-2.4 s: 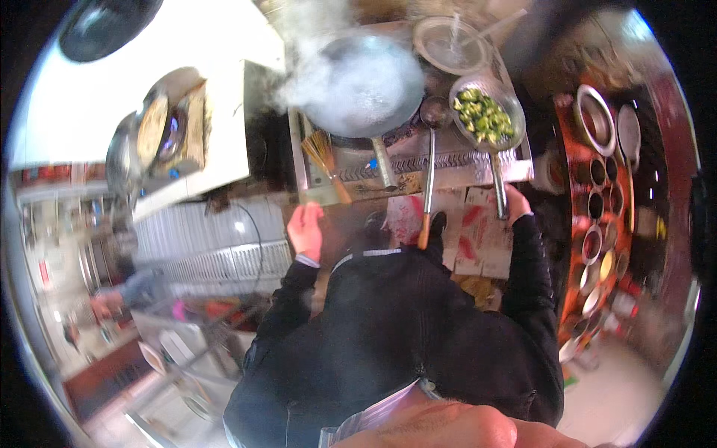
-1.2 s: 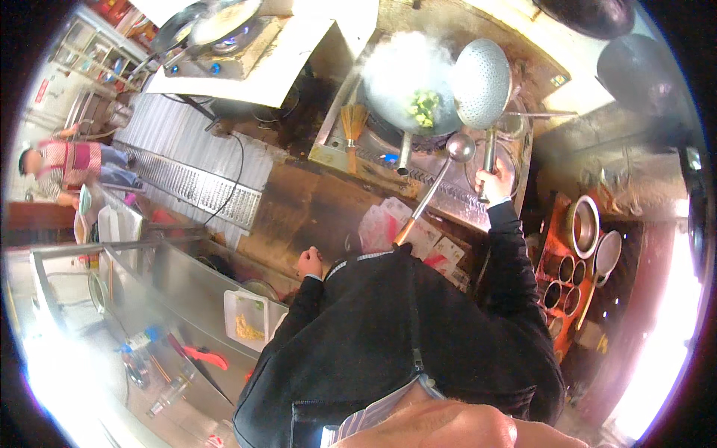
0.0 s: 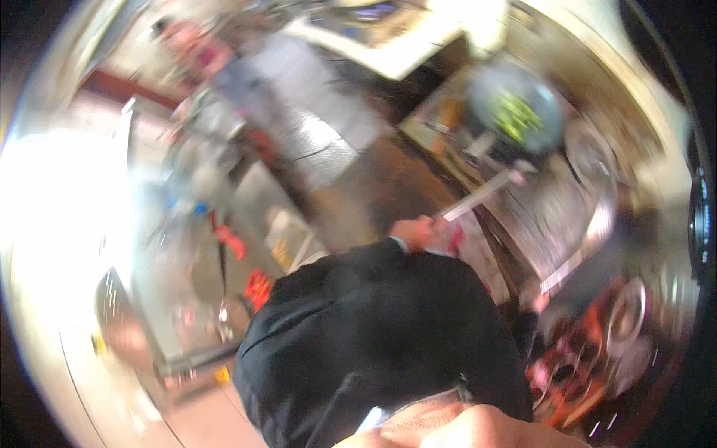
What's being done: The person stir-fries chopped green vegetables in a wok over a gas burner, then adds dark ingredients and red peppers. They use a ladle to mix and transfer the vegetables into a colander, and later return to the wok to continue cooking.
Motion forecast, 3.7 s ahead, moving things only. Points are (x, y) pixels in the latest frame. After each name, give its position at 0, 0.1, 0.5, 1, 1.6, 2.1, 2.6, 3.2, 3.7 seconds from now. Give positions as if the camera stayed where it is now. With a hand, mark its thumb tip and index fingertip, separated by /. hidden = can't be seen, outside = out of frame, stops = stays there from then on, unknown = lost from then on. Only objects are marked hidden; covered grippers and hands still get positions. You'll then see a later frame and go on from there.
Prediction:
perforated metal colander with handle: (596, 230) (599, 211) (572, 212) (568, 201) stops
long metal ladle with wooden grip: (484, 193) (490, 192) (526, 200) (590, 199) (599, 148) (595, 172) (589, 198) (596, 214) (558, 226)
left hand: (434, 234)/(427, 227) (427, 234)/(423, 226) (473, 242)/(468, 243) (482, 226)/(482, 234) (346, 229)/(341, 231) (377, 183)/(377, 180) (368, 222)/(367, 224) (386, 190)/(386, 186) (368, 217)/(366, 215)
right hand: (540, 283)/(537, 277) (539, 276)/(541, 272) (533, 260)/(547, 263) (560, 232)/(560, 234) (584, 165)/(582, 168) (572, 212)/(569, 207) (568, 230)/(568, 225) (558, 249)/(566, 250) (523, 257)/(522, 258)

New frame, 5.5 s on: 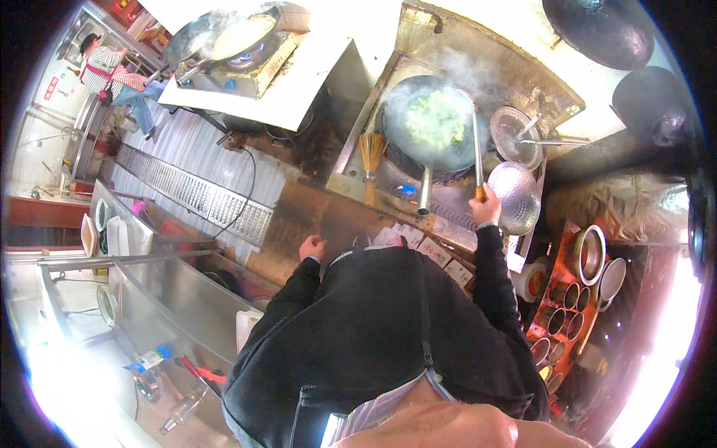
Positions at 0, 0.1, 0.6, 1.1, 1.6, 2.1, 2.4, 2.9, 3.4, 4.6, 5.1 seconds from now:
chopped green vegetables: (436, 120) (436, 120) (438, 128) (440, 136) (428, 138) (430, 129) (430, 134) (439, 137) (438, 129) (431, 130) (434, 136)
long metal ladle with wooden grip: (476, 140) (472, 141) (452, 175) (485, 142) (469, 155) (474, 146) (482, 140) (456, 166) (489, 187) (474, 145) (459, 161)
left hand: (321, 242)/(318, 239) (318, 252)/(315, 249) (319, 263)/(316, 262) (319, 259)/(316, 256) (317, 263)/(314, 261) (321, 262)/(319, 260) (319, 265)/(316, 262) (321, 263)/(319, 261) (325, 254)/(321, 252) (321, 255)/(318, 251) (333, 230)/(331, 224)
right hand: (474, 200)/(482, 187) (467, 194)/(473, 180) (488, 240)/(488, 223) (481, 196)/(485, 184) (467, 212)/(467, 203) (479, 216)/(480, 205) (477, 193)/(485, 176) (501, 218)/(497, 198) (522, 250)/(520, 232) (475, 208)/(480, 194) (479, 219)/(483, 205)

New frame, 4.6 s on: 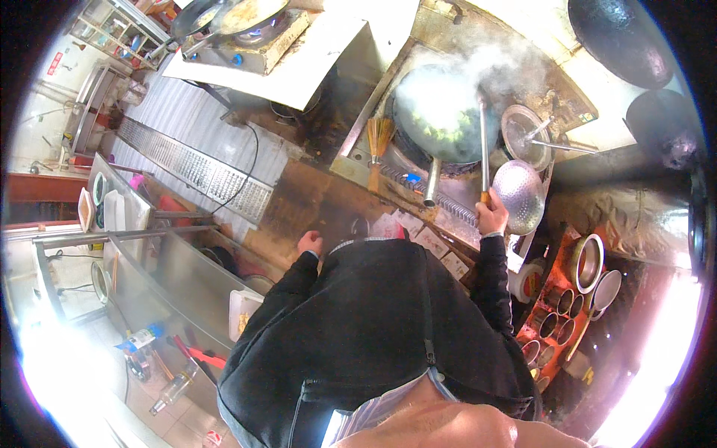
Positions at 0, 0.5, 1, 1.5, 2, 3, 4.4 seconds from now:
long metal ladle with wooden grip: (484, 140) (468, 155) (469, 143) (484, 141) (474, 147) (463, 159) (496, 222)
left hand: (319, 237)/(316, 233) (333, 214)/(332, 207) (437, 191)/(427, 185) (432, 185)/(424, 188) (427, 184)/(419, 188) (420, 180)/(413, 185) (280, 226)/(278, 221)
right hand: (480, 203)/(486, 190) (482, 216)/(488, 202) (474, 213)/(480, 196) (475, 201)/(486, 185) (472, 208)/(479, 192) (472, 220)/(477, 201) (478, 247)/(472, 247)

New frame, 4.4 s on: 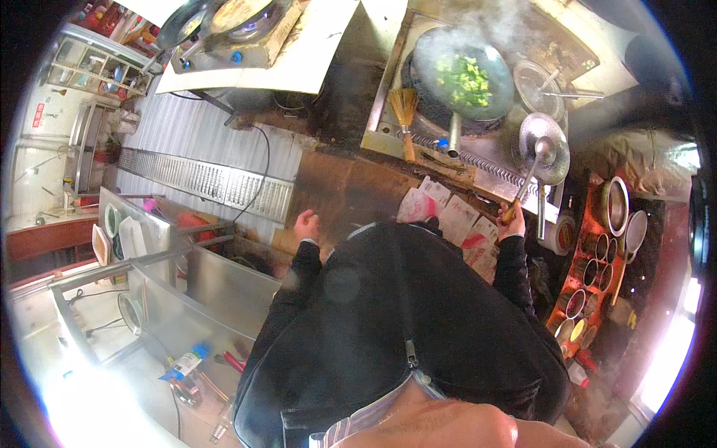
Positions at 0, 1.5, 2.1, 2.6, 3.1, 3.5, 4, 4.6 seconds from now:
left hand: (315, 216)/(311, 211) (132, 195)/(131, 195) (128, 216)/(123, 227) (121, 228)/(121, 230) (123, 227)/(121, 233) (130, 220)/(126, 226) (128, 225)/(128, 228) (125, 228)/(123, 233)
right hand: (518, 202)/(512, 203) (245, 111)/(248, 110) (192, 108)/(195, 108) (177, 102)/(178, 103) (166, 101)/(168, 102) (170, 102)/(173, 102) (163, 106)/(165, 107) (160, 109)/(163, 109)

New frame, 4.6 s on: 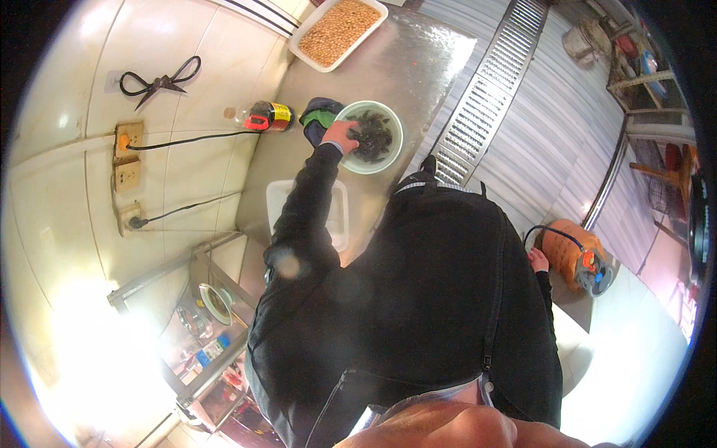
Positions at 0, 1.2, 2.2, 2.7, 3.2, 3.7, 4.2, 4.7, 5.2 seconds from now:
handful of black wood ear mushrooms: (367, 134) (372, 136) (355, 130) (353, 131) (352, 127) (351, 120) stops
left hand: (359, 146)/(356, 123) (366, 145)/(362, 131) (364, 142)/(351, 122) (355, 142)/(345, 129) (340, 141)/(336, 133) (357, 138)/(354, 129) (364, 135)/(359, 131) (360, 134)/(358, 130) (359, 129)/(357, 125)
right hand: (531, 250)/(532, 245) (527, 247)/(527, 244) (363, 114)/(353, 125) (364, 119)/(349, 126) (361, 114)/(344, 122) (360, 111)/(342, 122) (356, 110)/(339, 120) (357, 109)/(343, 121) (354, 118)/(347, 130)

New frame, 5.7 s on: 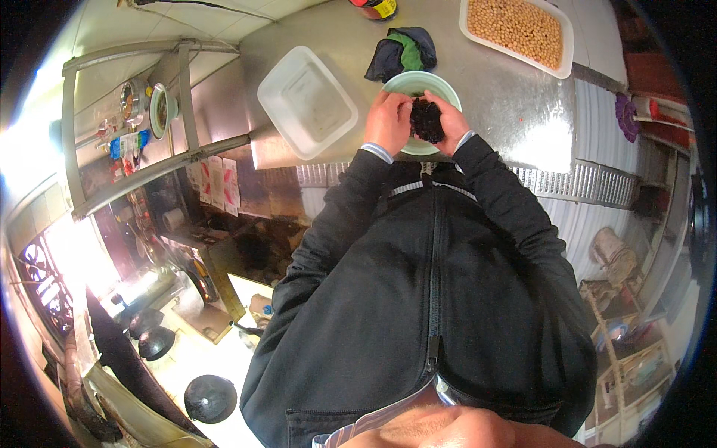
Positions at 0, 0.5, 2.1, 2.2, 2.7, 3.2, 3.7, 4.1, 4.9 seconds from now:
handful of black wood ear mushrooms: (426, 120) (429, 124) (417, 135) (418, 135) (434, 128) (437, 124) (437, 127) (444, 123) (342, 141)
left hand: (407, 104)/(407, 101) (411, 108)/(411, 101) (396, 119)/(399, 115) (398, 119)/(401, 115) (413, 118)/(411, 117) (410, 120)/(405, 118) (416, 125)/(408, 122) (343, 124)/(340, 122) (324, 248)/(321, 246)
right hand: (427, 94)/(416, 101) (424, 102)/(416, 105) (411, 112)/(404, 113) (413, 113)/(405, 113) (423, 111)/(418, 108) (422, 108)/(419, 106) (421, 115)/(418, 112) (432, 108)/(424, 104) (328, 123)/(318, 126)

